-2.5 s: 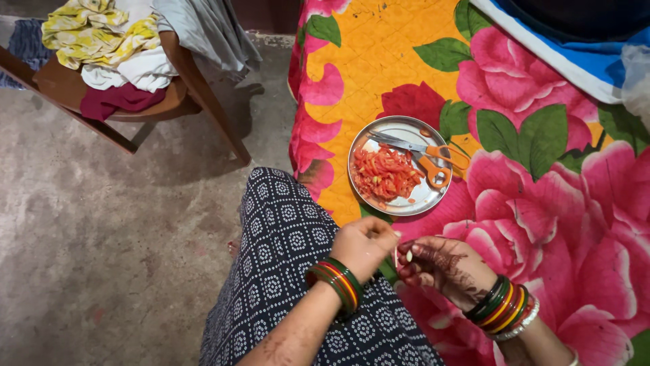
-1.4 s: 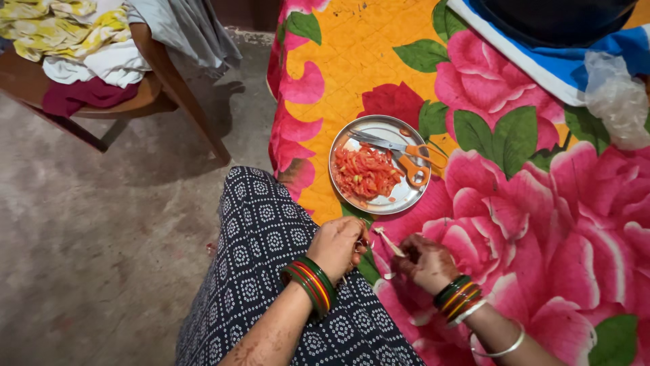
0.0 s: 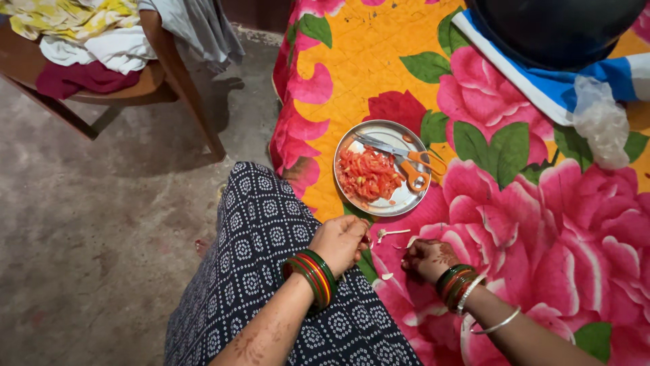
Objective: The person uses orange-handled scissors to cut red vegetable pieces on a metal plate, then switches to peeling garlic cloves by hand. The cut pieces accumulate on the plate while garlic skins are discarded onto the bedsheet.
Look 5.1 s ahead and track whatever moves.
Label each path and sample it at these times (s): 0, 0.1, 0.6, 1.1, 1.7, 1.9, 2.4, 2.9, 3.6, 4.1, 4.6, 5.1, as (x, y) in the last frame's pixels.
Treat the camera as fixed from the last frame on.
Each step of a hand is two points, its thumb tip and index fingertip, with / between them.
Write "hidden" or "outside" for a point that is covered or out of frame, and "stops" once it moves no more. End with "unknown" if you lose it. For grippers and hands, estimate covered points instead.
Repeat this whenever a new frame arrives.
pale garlic clove: hidden (411, 243) (393, 247) (398, 245) (393, 243) (390, 244) (387, 245) (399, 231) (387, 239) (389, 229) (390, 230) (385, 228)
bunch of white garlic skins: hidden hidden hidden hidden hidden hidden hidden (372, 250) hidden hidden (365, 251) (360, 233)
left hand: (364, 223)/(369, 235) (364, 222)/(369, 235) (372, 228)/(365, 244) (388, 240)/(380, 249) (383, 241)/(382, 245) (382, 244)/(377, 246) (383, 245)/(377, 245) (368, 234)/(378, 232) (383, 241)/(382, 241) (379, 234)/(379, 236) (374, 229)/(373, 232) (381, 234)/(379, 234)
right hand: (407, 261)/(410, 258) (403, 263)/(412, 257) (408, 238)/(402, 241) (401, 252)/(395, 238) (394, 251)/(390, 238) (397, 252)/(394, 239) (395, 253)/(392, 241) (415, 239)/(398, 233) (401, 250)/(391, 233) (407, 236)/(390, 235) (405, 231)/(390, 231) (396, 241)/(390, 228)

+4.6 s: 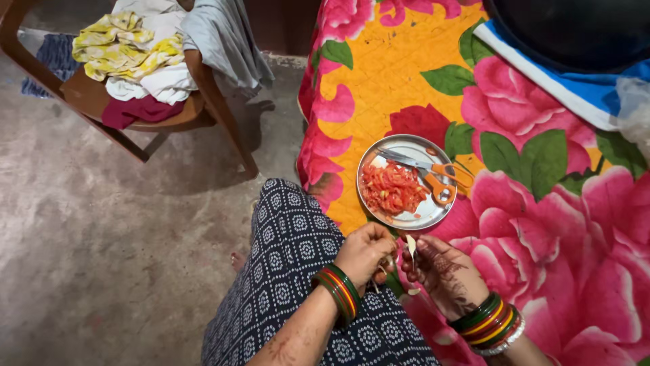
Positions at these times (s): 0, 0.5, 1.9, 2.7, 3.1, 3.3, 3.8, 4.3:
bunch of white garlic skins: (384, 264) (379, 247) (377, 242) (379, 247) (376, 245) (392, 254) hidden hidden
right hand: (425, 244)/(410, 244) (415, 254)/(410, 241) (417, 253)/(410, 244) (413, 257)/(413, 244) (426, 249)/(417, 241) (430, 244)/(424, 236) (421, 247)/(414, 238) (419, 248)/(407, 248)

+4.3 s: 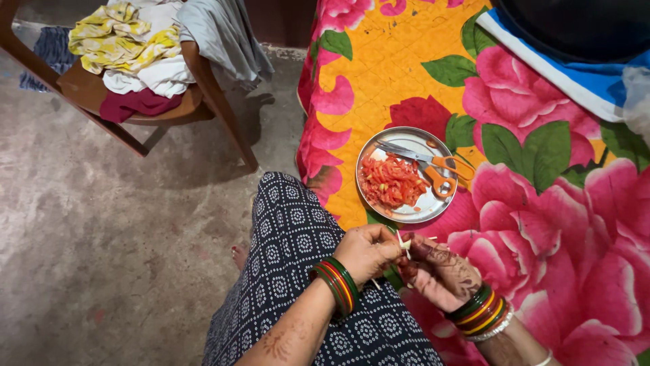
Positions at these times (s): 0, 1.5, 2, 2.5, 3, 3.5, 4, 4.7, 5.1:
pale garlic clove: (405, 244) (451, 231) (468, 265) (450, 261) (457, 241) (453, 246) stops
bunch of white garlic skins: hidden (370, 251) (362, 260) (362, 257) (364, 255) (362, 260) (363, 262) (388, 278) (355, 250)
left hand: (402, 245)/(398, 249) (372, 224)/(373, 235) (373, 225)/(373, 233) (372, 226)/(375, 232) (371, 223)/(377, 231) (374, 233)/(370, 237) (372, 235)/(370, 241) (394, 236)/(406, 252) (355, 205)/(357, 231)
right hand: (419, 243)/(408, 243) (465, 239)/(454, 230) (480, 254)/(467, 257) (475, 253)/(446, 253) (472, 246)/(461, 229) (453, 260)/(460, 248) (453, 258)/(459, 254) (410, 272)/(403, 253) (422, 243)/(418, 231)

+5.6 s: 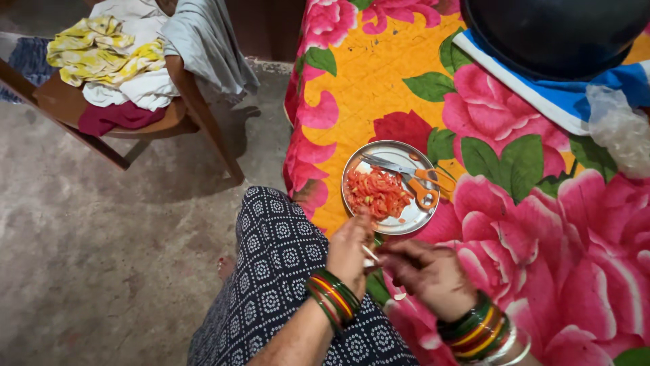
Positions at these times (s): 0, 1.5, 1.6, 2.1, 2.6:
bunch of white garlic skins: hidden (356, 274) (355, 273) (349, 259) (346, 257)
left hand: (360, 216)/(372, 217) (346, 228)/(371, 229) (348, 230)/(373, 235) (337, 226)/(357, 238) (338, 225)/(352, 240)
right hand: (393, 265)/(386, 256) (363, 271)/(354, 258) (366, 269)/(353, 250) (404, 228)/(398, 219) (383, 247)/(385, 244)

